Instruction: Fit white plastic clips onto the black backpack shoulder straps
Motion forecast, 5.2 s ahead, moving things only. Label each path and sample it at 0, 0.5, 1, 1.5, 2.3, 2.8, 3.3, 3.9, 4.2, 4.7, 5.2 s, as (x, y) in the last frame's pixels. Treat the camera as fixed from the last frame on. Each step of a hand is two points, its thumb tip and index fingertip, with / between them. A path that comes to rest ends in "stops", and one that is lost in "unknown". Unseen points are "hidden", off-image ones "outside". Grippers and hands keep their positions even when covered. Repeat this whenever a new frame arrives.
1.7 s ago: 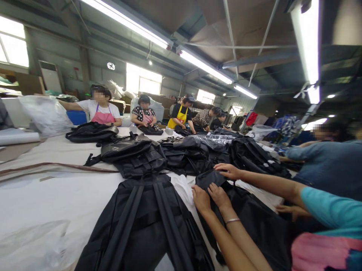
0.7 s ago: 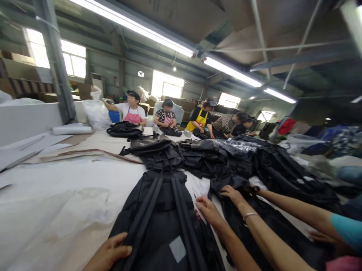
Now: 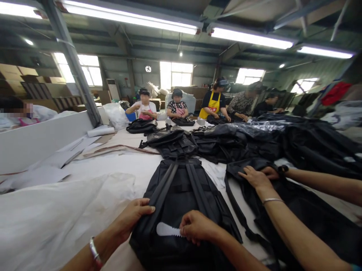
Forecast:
white plastic clip: (170, 230) (160, 212) (166, 226) (158, 237) hidden hidden (160, 227) (164, 216) (158, 218) (146, 207) (144, 206)
black backpack shoulder strap: (155, 203) (153, 203) (144, 205) (147, 206) (170, 171) (162, 187) (151, 206) (146, 208) (148, 208) (150, 206) (152, 206)
right hand: (183, 233)/(182, 234) (162, 212)/(162, 213) (178, 228)/(175, 229) (167, 220)/(160, 216) unknown

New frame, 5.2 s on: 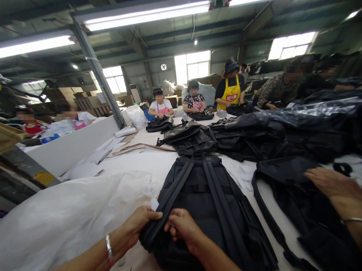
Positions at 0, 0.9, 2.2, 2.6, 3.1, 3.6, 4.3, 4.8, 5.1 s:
white plastic clip: (156, 205) (151, 205) (158, 211) (160, 209) (160, 209) (165, 214) (165, 219) (169, 222) (171, 223)
black backpack shoulder strap: (167, 205) (173, 193) (175, 190) (176, 189) (177, 189) (179, 184) (181, 190) (180, 194) (181, 191)
left hand: (164, 216)/(162, 219) (157, 213)/(156, 211) (156, 215)/(160, 210) (157, 215)/(162, 211) (158, 215)/(163, 214) (161, 221)/(166, 216) (164, 219)/(168, 219) (166, 219)/(166, 213) unknown
right hand: (169, 219)/(168, 220) (158, 209)/(157, 215) (158, 206)/(160, 207) (162, 209)/(160, 204) (158, 203)/(160, 206) (165, 204)/(162, 206) (173, 218)/(162, 212) (167, 220)/(156, 206) (164, 216)/(157, 203)

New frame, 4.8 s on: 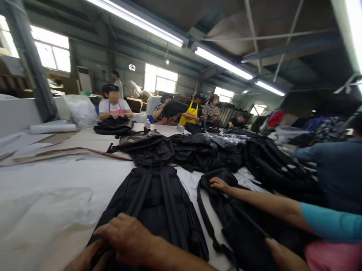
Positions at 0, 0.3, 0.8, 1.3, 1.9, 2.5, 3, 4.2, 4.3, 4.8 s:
white plastic clip: (112, 252) (115, 252) (119, 253) (121, 248) (117, 246) (113, 246) (120, 248) (102, 246) (102, 245) (101, 240)
black backpack shoulder strap: (131, 211) (134, 207) (120, 242) (124, 238) (122, 236) (130, 221) (132, 220) (122, 227) (122, 225) (118, 221)
right hand: (110, 250)/(96, 235) (106, 246)/(99, 231) (115, 207)/(107, 206) (120, 238)/(115, 242) (114, 236)/(109, 239) (115, 247)/(116, 240) (117, 257)/(117, 238) (115, 247)/(111, 253) (113, 246)/(112, 251) (115, 238)/(106, 244)

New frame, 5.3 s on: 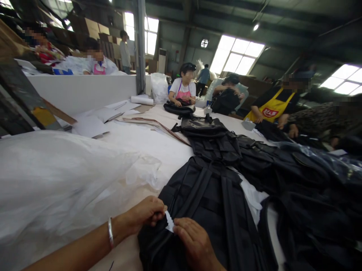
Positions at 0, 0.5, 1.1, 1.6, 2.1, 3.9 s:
white plastic clip: (170, 221) (180, 248) (181, 247) (183, 251) (181, 245) (181, 245)
black backpack shoulder strap: (184, 212) (186, 227) (187, 223) (190, 224) (185, 218) (185, 218)
left hand: (169, 207)/(161, 212) (170, 247)/(171, 242) (179, 243)/(175, 233) (184, 240)/(176, 227) (172, 238)/(177, 222) (148, 267)/outside
right hand: (182, 232)/(172, 228) (195, 262)/(187, 251) (184, 242)/(190, 237) (188, 243)/(196, 236) (196, 235)/(195, 228) outside/(212, 254)

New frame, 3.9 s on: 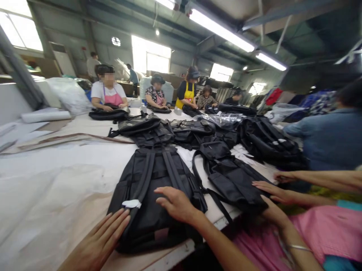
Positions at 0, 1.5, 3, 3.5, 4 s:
white plastic clip: (132, 204) (123, 191) (120, 194) (126, 197) (134, 203)
black backpack shoulder strap: (138, 192) (130, 189) (128, 190) (134, 188) (138, 192)
left hand: (113, 237)/(132, 222) (106, 202)/(105, 196) (104, 211)/(102, 201) (111, 225)/(118, 210) (124, 243)/(135, 221)
right hand: (159, 202)/(155, 193) (135, 195)/(134, 189) (136, 194)/(138, 190) (141, 204)/(142, 194) (148, 191)/(140, 184)

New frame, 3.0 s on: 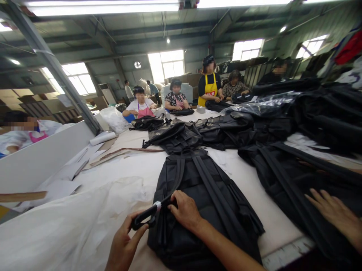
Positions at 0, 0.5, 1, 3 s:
white plastic clip: (157, 206) (163, 210) (171, 218) hidden
black backpack shoulder strap: (163, 202) (169, 201) (173, 206) hidden
left hand: (146, 225)/(143, 213) (153, 241)/(157, 225) (167, 262)/(174, 240) unknown
right hand: (172, 207)/(173, 202) (178, 217)/(178, 207) (182, 205)/(174, 197) (321, 244)/(311, 232)

